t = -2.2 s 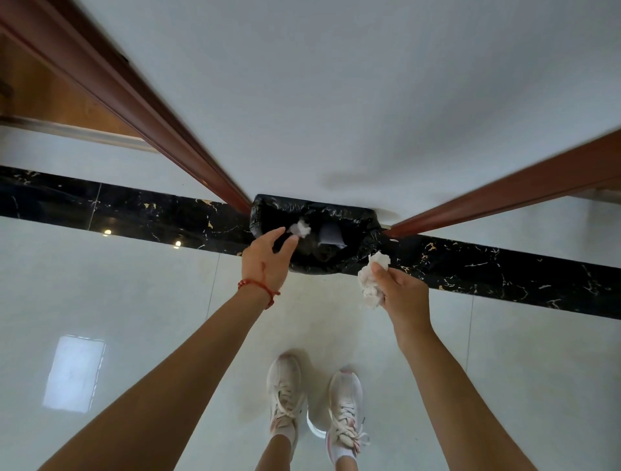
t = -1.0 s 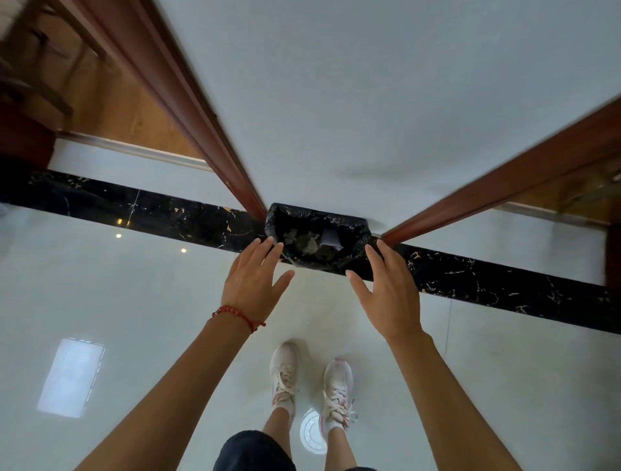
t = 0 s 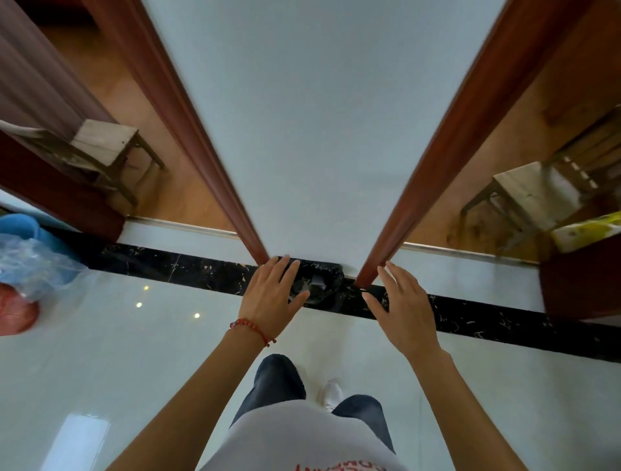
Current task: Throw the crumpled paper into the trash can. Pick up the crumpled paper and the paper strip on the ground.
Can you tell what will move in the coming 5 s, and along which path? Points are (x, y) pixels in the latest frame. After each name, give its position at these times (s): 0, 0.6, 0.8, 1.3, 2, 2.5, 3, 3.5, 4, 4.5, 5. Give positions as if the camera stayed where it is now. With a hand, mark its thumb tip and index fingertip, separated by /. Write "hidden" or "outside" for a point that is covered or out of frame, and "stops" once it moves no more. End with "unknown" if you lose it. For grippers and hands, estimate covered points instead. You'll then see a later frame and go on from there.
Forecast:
left hand: (307, 289)/(292, 268) (360, 257)/(356, 235) (373, 269)/(372, 251) (438, 425)/(465, 396) outside outside outside unknown
right hand: (366, 293)/(381, 273) (412, 297)/(437, 291) (428, 320)/(451, 329) outside outside outside outside unknown

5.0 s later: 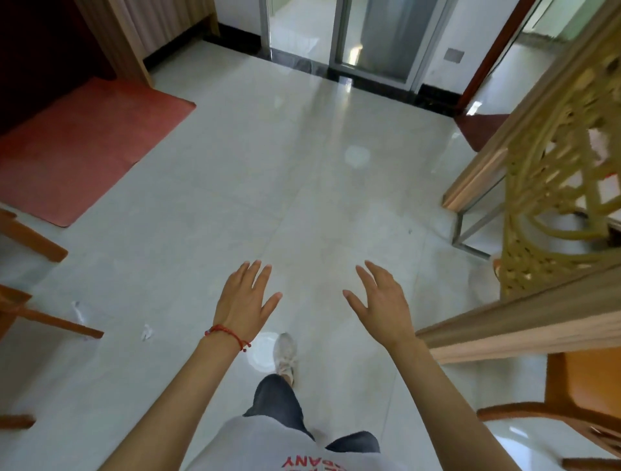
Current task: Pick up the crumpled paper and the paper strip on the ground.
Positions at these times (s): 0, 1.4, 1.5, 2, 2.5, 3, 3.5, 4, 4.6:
left hand: (279, 282)/(263, 281) (110, 136)/(104, 165) (97, 133)/(93, 164) outside/(1, 141) outside outside outside/(13, 217) (45, 248)/(62, 269) (119, 301)/(124, 320)
right hand: (345, 289)/(359, 269) (158, 110)/(161, 111) (143, 106)/(147, 110) (57, 100)/(54, 93) outside outside outside (29, 233)/(17, 242) (84, 289)/(72, 296)

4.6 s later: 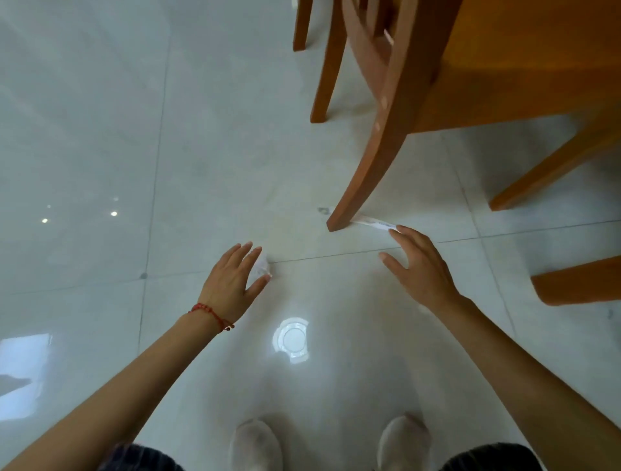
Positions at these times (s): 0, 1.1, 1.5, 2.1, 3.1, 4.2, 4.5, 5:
crumpled white paper: (263, 268) (264, 264) (280, 263) (289, 266) (232, 341) hidden hidden hidden
long white paper strip: (371, 222) (371, 222) (360, 220) (368, 231) (316, 327) hidden hidden hidden
left hand: (275, 274)/(258, 253) (269, 263)/(266, 259) (285, 263)/(284, 261) (295, 267)/(293, 266) (248, 340)/(246, 336) unknown
right hand: (382, 253)/(390, 230) (369, 236)/(376, 217) (376, 225)/(382, 209) (375, 239)/(377, 233) (311, 340)/(311, 334) unknown

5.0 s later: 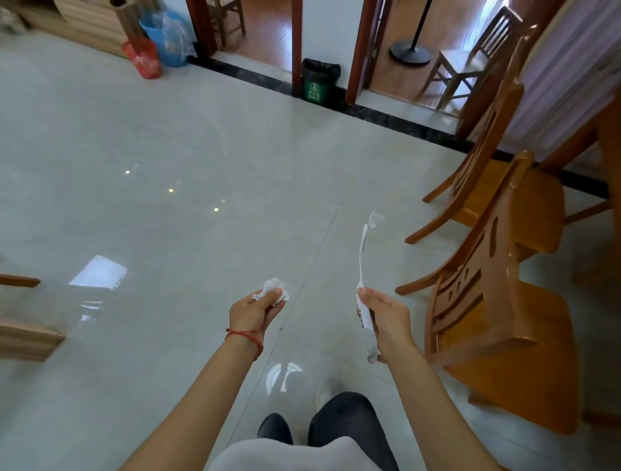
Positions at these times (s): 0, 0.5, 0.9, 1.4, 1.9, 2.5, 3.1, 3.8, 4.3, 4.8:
crumpled white paper: (273, 290) (285, 201) (277, 147) (265, 76) (297, 32) (304, 3) outside (315, 1) (310, 33) (316, 34)
long white paper strip: (362, 284) (360, 199) (346, 153) (331, 97) (348, 49) (348, 22) (347, 5) (342, 27) (335, 54) (335, 60)
left hand: (280, 292)/(279, 289) (291, 200)/(289, 201) (283, 144)/(281, 146) (271, 74)/(270, 77) (301, 29)/(300, 34) outside/(307, 6) outside outside/(317, 2) (314, 30)/(312, 36) (319, 35)/(320, 33)
right hand: (358, 291)/(358, 290) (357, 195)/(357, 197) (340, 143)/(341, 145) (323, 81)/(325, 84) (343, 30)/(344, 33) (343, 0)/(343, 7) outside (341, 6)/(340, 7) (334, 35)/(334, 35) (334, 41)/(334, 42)

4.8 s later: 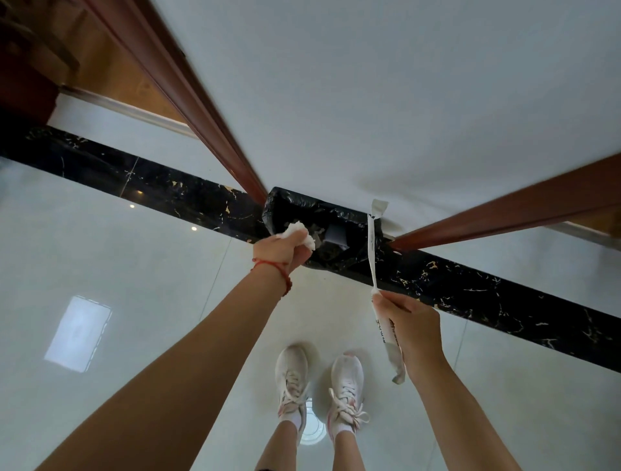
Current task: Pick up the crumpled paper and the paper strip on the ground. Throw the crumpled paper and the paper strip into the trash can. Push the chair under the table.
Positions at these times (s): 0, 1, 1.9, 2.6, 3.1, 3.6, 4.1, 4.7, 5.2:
long white paper strip: (376, 288) (308, 220) (327, 230) (327, 230) (327, 230) (327, 230) (327, 230) hidden hidden
left hand: (308, 233)/(311, 235) (272, 280)/(264, 259) (253, 307)/(232, 248) unknown
right hand: (376, 294)/(375, 292) (332, 232)/(338, 215) (412, 295)/(434, 247) unknown

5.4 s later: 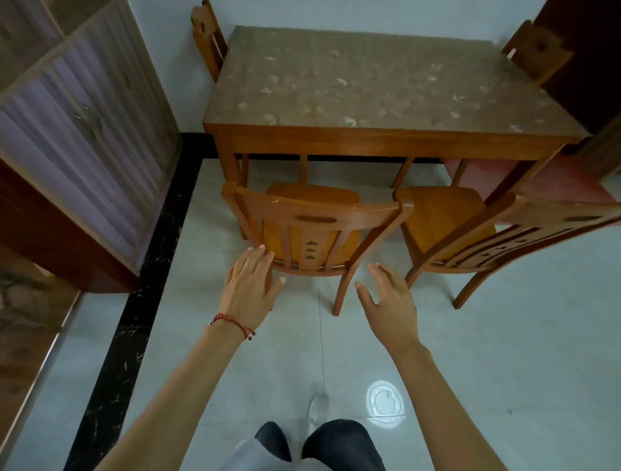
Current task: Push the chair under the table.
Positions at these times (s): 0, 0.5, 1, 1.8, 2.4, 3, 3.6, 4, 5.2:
wooden dining chair: (312, 236) (313, 231) (313, 231) (317, 199) (321, 169) (324, 146) stops
left hand: (282, 274)/(269, 252) (284, 206)/(289, 209) (289, 197)/(287, 208) (301, 159)/(299, 170) (306, 126)/(306, 127) (311, 106)/(310, 108) (310, 107)/(310, 109) (313, 115)/(301, 121) (401, 178)/(405, 171)
right hand: (359, 282)/(370, 263) (363, 215)/(355, 227) (352, 201)/(351, 211) (360, 164)/(356, 168) (356, 129)/(353, 138) (356, 106)/(355, 115) (356, 105)/(354, 117) (359, 117)/(355, 121) (445, 220)/(467, 228)

